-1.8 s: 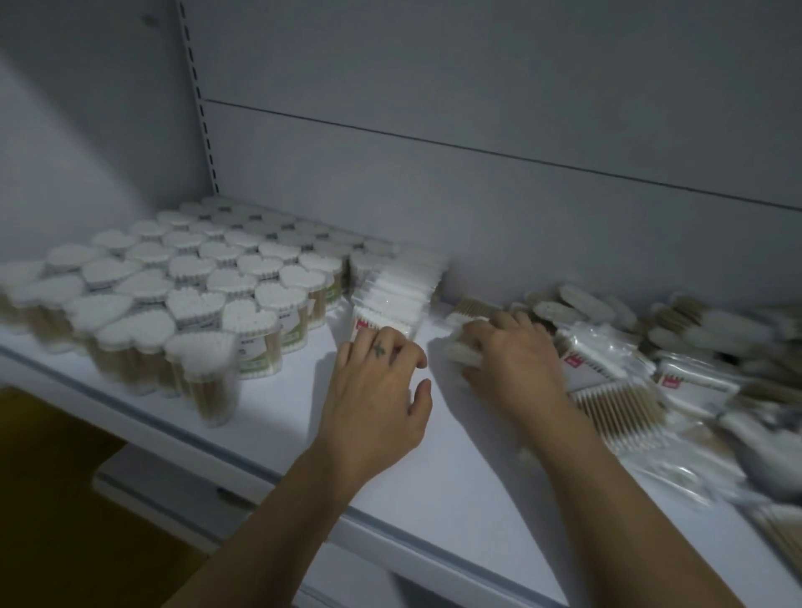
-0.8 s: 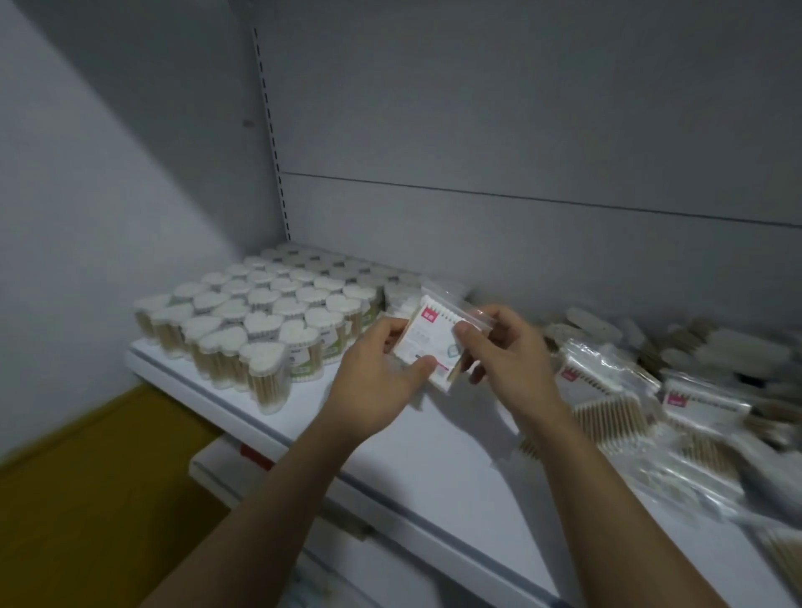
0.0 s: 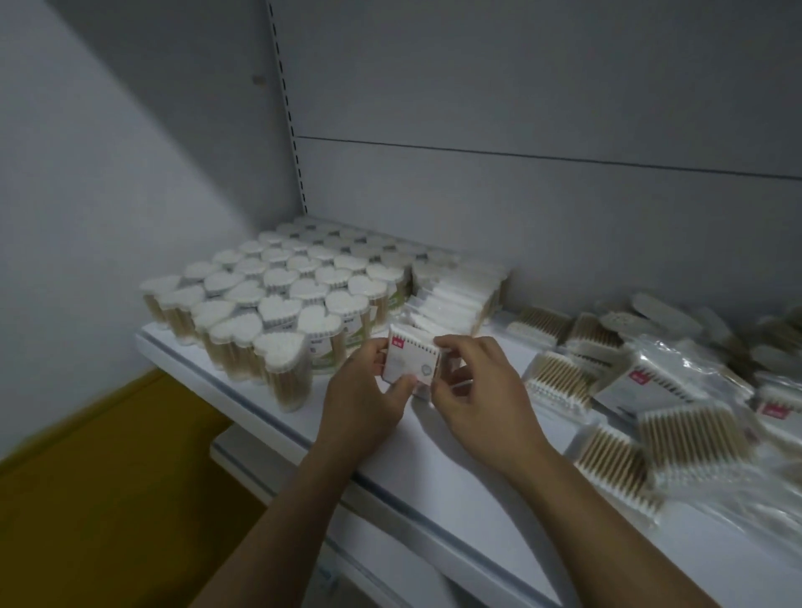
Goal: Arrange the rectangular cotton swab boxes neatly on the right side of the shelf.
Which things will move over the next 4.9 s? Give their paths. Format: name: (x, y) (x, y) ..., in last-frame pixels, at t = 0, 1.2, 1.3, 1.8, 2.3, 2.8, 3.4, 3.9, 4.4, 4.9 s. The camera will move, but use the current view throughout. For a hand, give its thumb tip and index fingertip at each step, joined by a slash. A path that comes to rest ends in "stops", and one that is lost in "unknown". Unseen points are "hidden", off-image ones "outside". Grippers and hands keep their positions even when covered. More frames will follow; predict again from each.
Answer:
rectangular cotton swab pack: (617, 466) (641, 502) (626, 499) (594, 457) (455, 436) (391, 376) (383, 383) (420, 386) stops
rectangular cotton swab pack: (693, 441) (693, 441) (693, 441) (693, 441) (693, 441) (693, 441) (693, 441) (677, 472) (615, 434) (486, 398)
left hand: (415, 376)/(402, 349) (661, 546)/(626, 444) (647, 529)/(623, 443) (576, 416)/(553, 424) (429, 410)/(407, 383) (393, 378)/(381, 334) (410, 394)/(368, 315) (652, 506)/(645, 426) (628, 458)/(603, 406) (476, 398)/(452, 366)
right hand: (431, 375)/(435, 334) (668, 439)/(658, 407) (651, 479)/(639, 439) (627, 458)/(638, 388) (464, 428)/(471, 358) (421, 367)/(427, 343) (436, 377)/(455, 324) (725, 493)/(701, 432) (681, 507)/(681, 439) (519, 403)/(516, 362)

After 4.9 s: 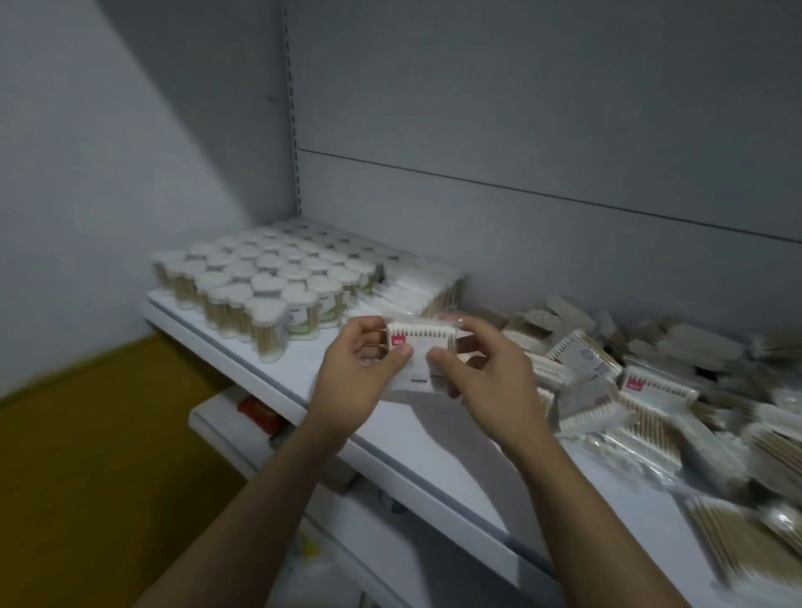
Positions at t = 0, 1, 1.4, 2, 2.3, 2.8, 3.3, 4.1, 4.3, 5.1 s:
rectangular cotton swab pack: (420, 355) (349, 335) (364, 347) (363, 337) (358, 350) stops
rectangular cotton swab pack: (483, 322) (483, 322) (483, 322) (483, 322) (483, 322) (483, 322) (490, 319) (503, 277) (509, 283) (479, 295)
left hand: (408, 348)/(394, 325) (351, 340)/(333, 330) (374, 350)/(342, 351) (384, 335)/(361, 331) (477, 352)/(469, 336) (493, 324)/(487, 311) (492, 325)/(489, 316) (477, 265)/(479, 255) (502, 308)/(500, 292) (512, 345)/(503, 329)
right hand: (434, 348)/(434, 319) (356, 317)/(337, 307) (403, 295)/(378, 289) (469, 306)/(454, 301) (515, 318)/(509, 309) (499, 348)/(502, 345) (500, 342)/(509, 346) (521, 272)/(514, 255) (522, 270)/(518, 259) (503, 282)/(501, 285)

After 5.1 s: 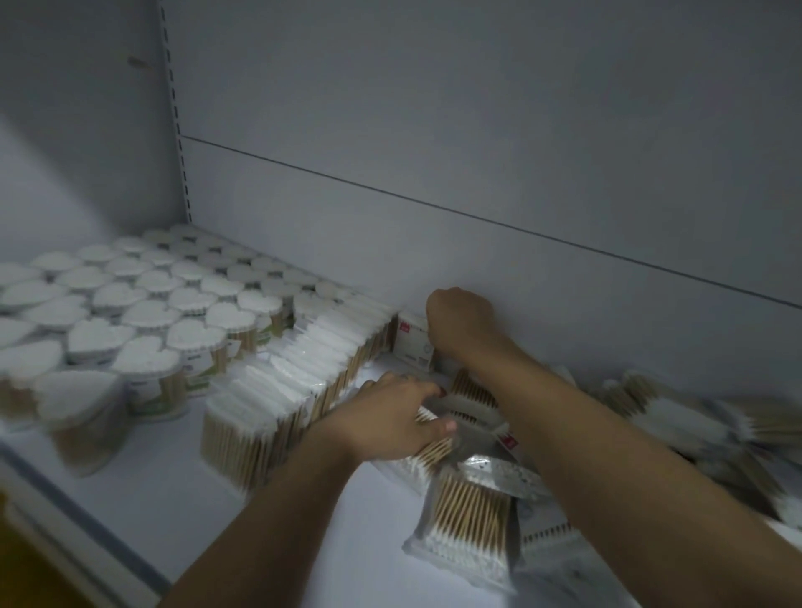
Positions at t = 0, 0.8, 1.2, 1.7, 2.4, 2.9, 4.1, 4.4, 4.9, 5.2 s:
rectangular cotton swab pack: (466, 411) (466, 411) (457, 398) (462, 377) (462, 352) (419, 349) (415, 343) stops
rectangular cotton swab pack: (430, 454) (430, 454) (430, 454) (430, 454) (430, 454) (430, 454) (422, 449) (406, 381) (435, 367) (431, 387)
left hand: (456, 418)/(445, 387) (452, 415)/(443, 388) (454, 411)/(469, 383) (443, 360)/(449, 364) (446, 367)/(437, 340) (426, 410)/(419, 399) (439, 485)/(437, 423) (424, 380)/(403, 373) (420, 381)/(396, 344) (412, 388)/(409, 356)
right hand: (444, 325)/(441, 328) (451, 326)/(444, 316) (457, 375)/(464, 349) (474, 376)/(461, 340) (479, 347)/(486, 326) (446, 330)/(445, 323) (445, 417)/(434, 384) (441, 362)/(433, 346) (457, 346)/(445, 324) (444, 373)/(455, 361)

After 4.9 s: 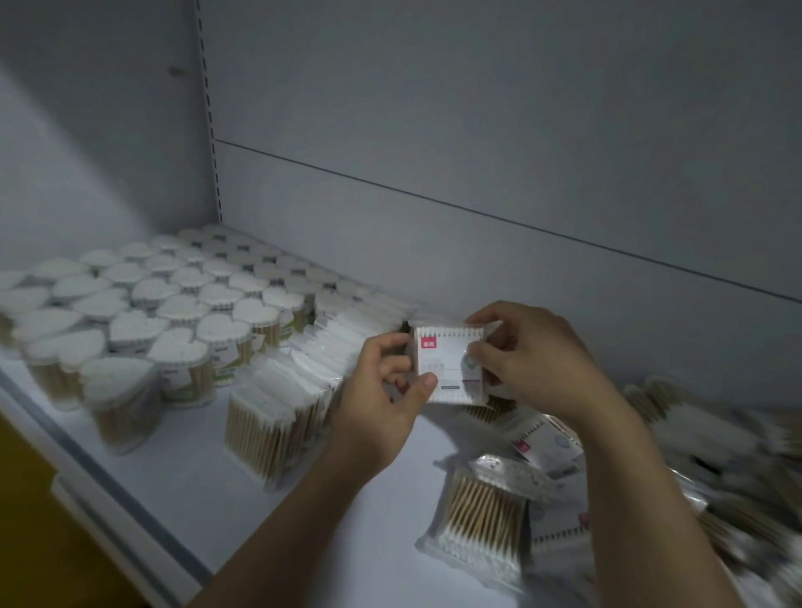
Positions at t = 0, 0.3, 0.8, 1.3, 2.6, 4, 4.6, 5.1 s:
rectangular cotton swab pack: (449, 365) (444, 384) (426, 359) (423, 354) hidden hidden hidden hidden
rectangular cotton swab pack: hidden hidden hidden hidden (470, 354) (419, 361) (414, 356) (415, 364)
left hand: (434, 378)/(412, 341) (426, 385)/(424, 353) (417, 405)/(417, 371) (434, 415)/(437, 378) (477, 414)/(450, 342) (414, 406)/(418, 408) (412, 412)/(420, 409) (437, 449)/(455, 430)
right hand: (471, 344)/(460, 323) (458, 372)/(470, 359) (449, 347)/(449, 345) (447, 355)/(461, 314) (498, 314)/(498, 279) (428, 359)/(423, 327) (436, 363)/(431, 330) (505, 402)/(503, 350)

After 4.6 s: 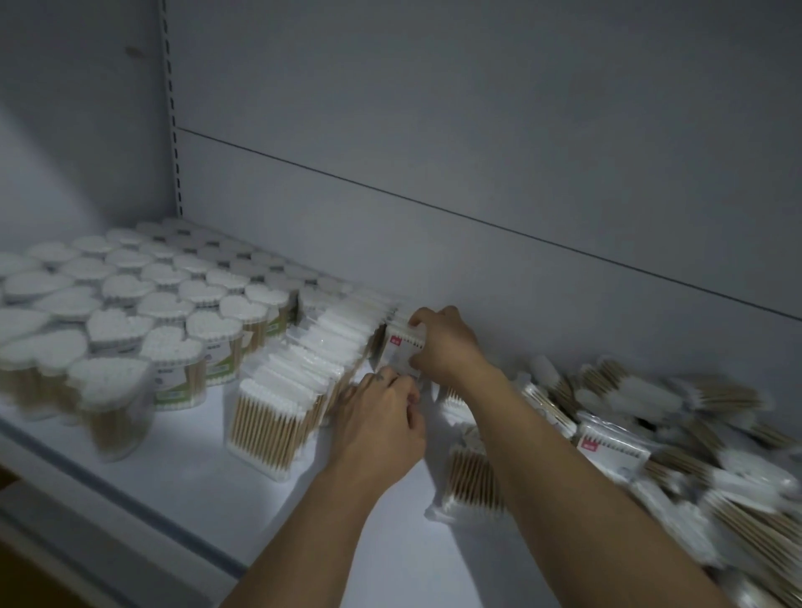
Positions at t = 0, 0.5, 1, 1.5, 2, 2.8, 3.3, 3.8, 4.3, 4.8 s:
rectangular cotton swab pack: (523, 418) (523, 418) (515, 392) (426, 363) (397, 354) (405, 359) (405, 359) hidden hidden hidden
rectangular cotton swab pack: (494, 445) (494, 445) (494, 445) (494, 445) (492, 440) (489, 430) (447, 379) (389, 368) (395, 375) (395, 375)
rectangular cotton swab pack: (471, 484) (471, 484) (471, 484) (471, 484) (471, 484) (471, 484) (471, 484) (471, 484) (472, 487) (440, 438)
left hand: (410, 399)/(416, 396) (435, 430)/(449, 412) (451, 414)/(453, 391) (400, 386)/(392, 361) (394, 406)/(406, 390) (461, 439)/(469, 409) (422, 389)/(421, 364) (394, 432)/(403, 404) (435, 462)/(438, 449) (440, 457)/(428, 419)
right hand: (421, 354)/(414, 324) (493, 384)/(486, 339) (510, 375)/(492, 355) (437, 338)/(432, 329) (414, 341)/(411, 334) (475, 448)/(486, 406) (456, 381)/(456, 369) (403, 363)/(410, 343) (447, 520)/(438, 445) (458, 428)/(464, 404)

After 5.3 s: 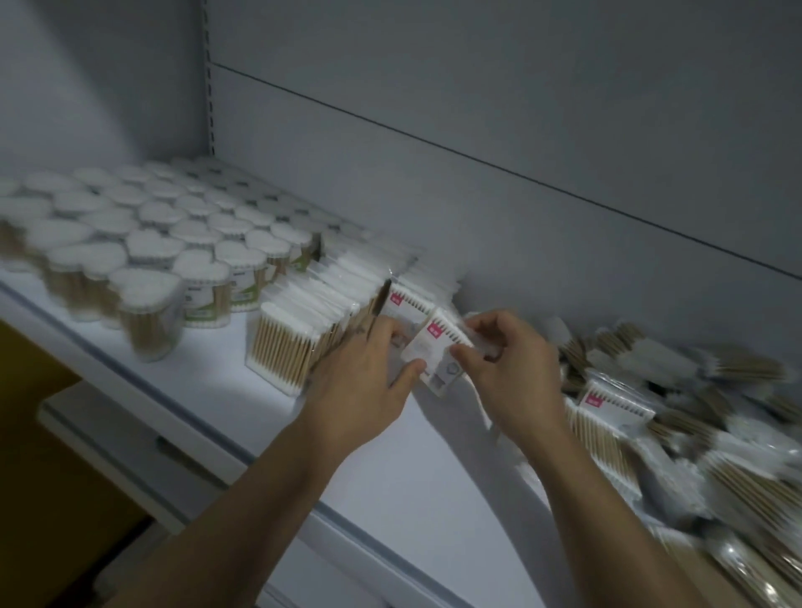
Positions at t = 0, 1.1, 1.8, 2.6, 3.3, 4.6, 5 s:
rectangular cotton swab pack: (439, 351) (402, 320) (402, 320) (402, 320) (402, 320) hidden hidden
rectangular cotton swab pack: (542, 435) (542, 435) (513, 417) (482, 416) (406, 359) (394, 338) (394, 338)
left hand: (421, 360)/(405, 335) (470, 407)/(466, 363) (498, 420)/(504, 395) (443, 410)/(457, 383) (399, 389)/(405, 362) (476, 415)/(479, 370) (593, 495)/(612, 433)
right hand: (451, 346)/(463, 329) (553, 392)/(539, 347) (551, 435)/(519, 389) (509, 416)/(523, 376) (424, 360)/(434, 348) (505, 400)/(509, 361) (619, 500)/(606, 462)

